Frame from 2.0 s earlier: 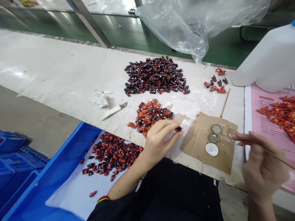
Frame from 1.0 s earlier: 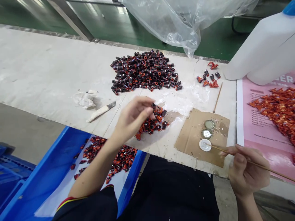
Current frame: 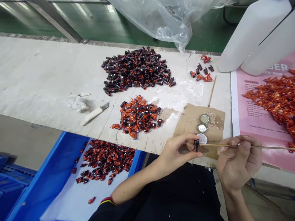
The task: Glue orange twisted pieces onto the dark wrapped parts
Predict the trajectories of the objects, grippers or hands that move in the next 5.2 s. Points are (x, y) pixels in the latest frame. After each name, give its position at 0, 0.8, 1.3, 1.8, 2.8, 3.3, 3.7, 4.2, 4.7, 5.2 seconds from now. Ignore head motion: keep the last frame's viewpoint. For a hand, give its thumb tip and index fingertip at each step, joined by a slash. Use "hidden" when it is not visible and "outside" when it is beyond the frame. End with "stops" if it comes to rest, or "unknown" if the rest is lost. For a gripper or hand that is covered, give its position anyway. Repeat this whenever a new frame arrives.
long wooden glue stick: (249, 147) (243, 150) (243, 151) (240, 152) (244, 156) (270, 107) (258, 127) (233, 170) (220, 172) (215, 166)
dark glossy part: (196, 145) (194, 147) (193, 146) (193, 146) (193, 146) (192, 145) (192, 145) (198, 151) (194, 149) (200, 152)
orange twisted piece: hidden hidden hidden hidden hidden (259, 101) (250, 94) (209, 147) (199, 149) (202, 153)
left hand: (206, 158)/(202, 140) (205, 158)/(201, 144) (205, 158)/(200, 144) (204, 158)/(199, 144) (203, 156)/(199, 143) (201, 153)/(198, 143) (202, 154)/(198, 144) (208, 160)/(204, 147) (200, 154)/(202, 146) (200, 154)/(208, 148)
right hand: (242, 141)/(242, 140) (235, 144)/(235, 144) (240, 146)/(237, 146) (233, 146)/(232, 147) (253, 158)/(255, 154) (264, 98)/(260, 95) (251, 93)/(248, 97) (212, 152)/(214, 151) (199, 158)/(195, 157) (196, 154)/(204, 154)

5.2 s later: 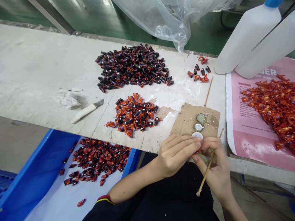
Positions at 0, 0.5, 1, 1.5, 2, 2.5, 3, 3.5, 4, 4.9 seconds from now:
long wooden glue stick: (210, 163) (213, 166) (214, 172) (218, 172) (220, 174) (222, 176) (224, 175) (217, 171) stops
dark glossy part: (196, 149) (203, 152) (196, 151) (200, 155) (202, 159) (203, 163) (204, 159) (199, 145) (199, 146) (201, 152)
orange twisted piece: (199, 151) (202, 155) (195, 154) (196, 154) (199, 159) (199, 162) (203, 162) (202, 149) (203, 150) (201, 155)
left hand: (197, 152)/(204, 146) (193, 158)/(210, 144) (202, 161)/(202, 150) (199, 165)/(214, 156) (199, 166)/(210, 158) (209, 180)/(208, 171) (212, 174)/(206, 167) (212, 158)/(202, 150) (210, 159)/(200, 151) (213, 168)/(203, 156)
right hand: (193, 152)/(200, 152) (197, 154)/(193, 149) (195, 158)/(191, 153) (195, 160)/(192, 158) (197, 163)/(196, 161) (197, 168)/(197, 171) (198, 170)/(198, 161) (197, 154)/(198, 152) (200, 154)/(199, 156) (198, 157)/(195, 152)

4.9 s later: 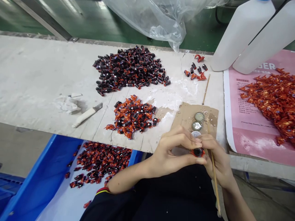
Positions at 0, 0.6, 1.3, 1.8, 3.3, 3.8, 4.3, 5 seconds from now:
long wooden glue stick: (214, 169) (214, 170) (218, 161) (218, 171) hidden (244, 154) (245, 143) (241, 142)
orange twisted piece: (198, 154) (199, 155) (202, 154) (202, 148) hidden hidden hidden hidden
dark glossy part: hidden hidden hidden hidden (136, 85) (155, 125) (184, 139) (188, 140)
left hand: (209, 167)/(200, 155) (213, 171)/(200, 151) (205, 160)/(207, 150) (210, 164)/(213, 144) (136, 88)/(140, 88) (156, 123)/(157, 122) (191, 149)/(186, 136) (195, 150)/(190, 134)
right hand: (196, 156)/(192, 152) (197, 155)/(189, 148) (202, 150)/(200, 143) (203, 155)/(195, 151) unknown

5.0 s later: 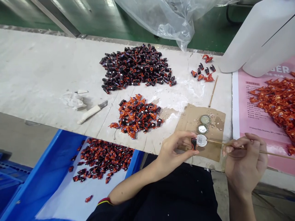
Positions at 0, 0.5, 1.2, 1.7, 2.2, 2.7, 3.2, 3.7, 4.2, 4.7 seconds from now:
long wooden glue stick: (251, 150) (247, 149) (245, 149) (254, 147) (244, 144) (241, 145) (241, 147) outside outside outside
left hand: (201, 155)/(196, 138) (201, 157)/(194, 138) (200, 157)/(195, 138) (200, 158)/(195, 139) (201, 159)/(196, 138) (200, 159)/(196, 139) (200, 158)/(195, 138) (198, 154)/(194, 137) (195, 151)/(194, 136) (200, 153)/(200, 139)
right hand: (253, 140)/(247, 137) (234, 141)/(241, 133) (218, 143)/(221, 135) (252, 139)/(259, 139) (228, 138)/(232, 137) (227, 139)/(231, 139) (227, 142)/(231, 142) outside outside outside

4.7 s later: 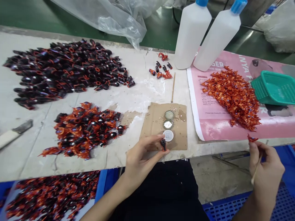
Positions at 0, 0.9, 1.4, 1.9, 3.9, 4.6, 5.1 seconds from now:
long wooden glue stick: (258, 165) (197, 172) (195, 172) (191, 177) hidden (197, 141) (199, 142)
dark glossy part: (163, 144) (170, 149) (175, 152) (171, 154) hidden hidden hidden
orange twisted piece: (252, 139) (178, 155) (176, 155) (174, 157) hidden hidden hidden
dark glossy part: hidden hidden hidden hidden (54, 92) (77, 108) (133, 136)
left hand: (166, 150)/(163, 137) (185, 162)/(182, 152) (182, 161)/(180, 147) (182, 164)/(168, 160) (60, 98)/(67, 95) (86, 117)/(80, 116) (137, 143)/(140, 130)
right hand: (248, 144)/(247, 146) (180, 152)/(181, 159) (179, 154)/(178, 158) (174, 157)/(171, 151) (193, 136)/(182, 125) (186, 137)/(191, 125) (191, 136)/(196, 129)

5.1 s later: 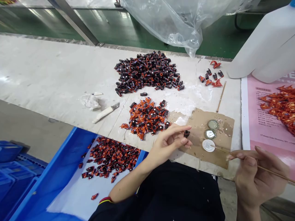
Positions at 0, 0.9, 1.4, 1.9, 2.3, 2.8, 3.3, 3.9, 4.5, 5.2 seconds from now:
long wooden glue stick: (256, 166) (258, 160) (252, 159) (251, 160) (250, 160) (249, 159) (279, 169) outside outside (246, 201)
dark glossy part: (187, 134) (201, 151) (200, 151) (200, 152) (200, 151) (199, 150) (198, 150) (199, 150) (216, 155) (219, 165)
orange twisted piece: hidden hidden hidden hidden hidden hidden outside outside (292, 171) (236, 170)
left hand: (190, 141)/(192, 130) (206, 161)/(209, 145) (207, 165)/(208, 144) (206, 163)/(207, 146) (205, 163)/(207, 146) (205, 162)/(207, 146) (204, 158)/(204, 146) (204, 158)/(205, 146) (217, 161)/(222, 151) (228, 181)/(234, 169)
right hand: (242, 155)/(254, 149) (255, 150)/(261, 146) (238, 149)/(242, 146) (236, 150)/(239, 150) (234, 151)/(238, 152) (233, 151)/(236, 151) unknown

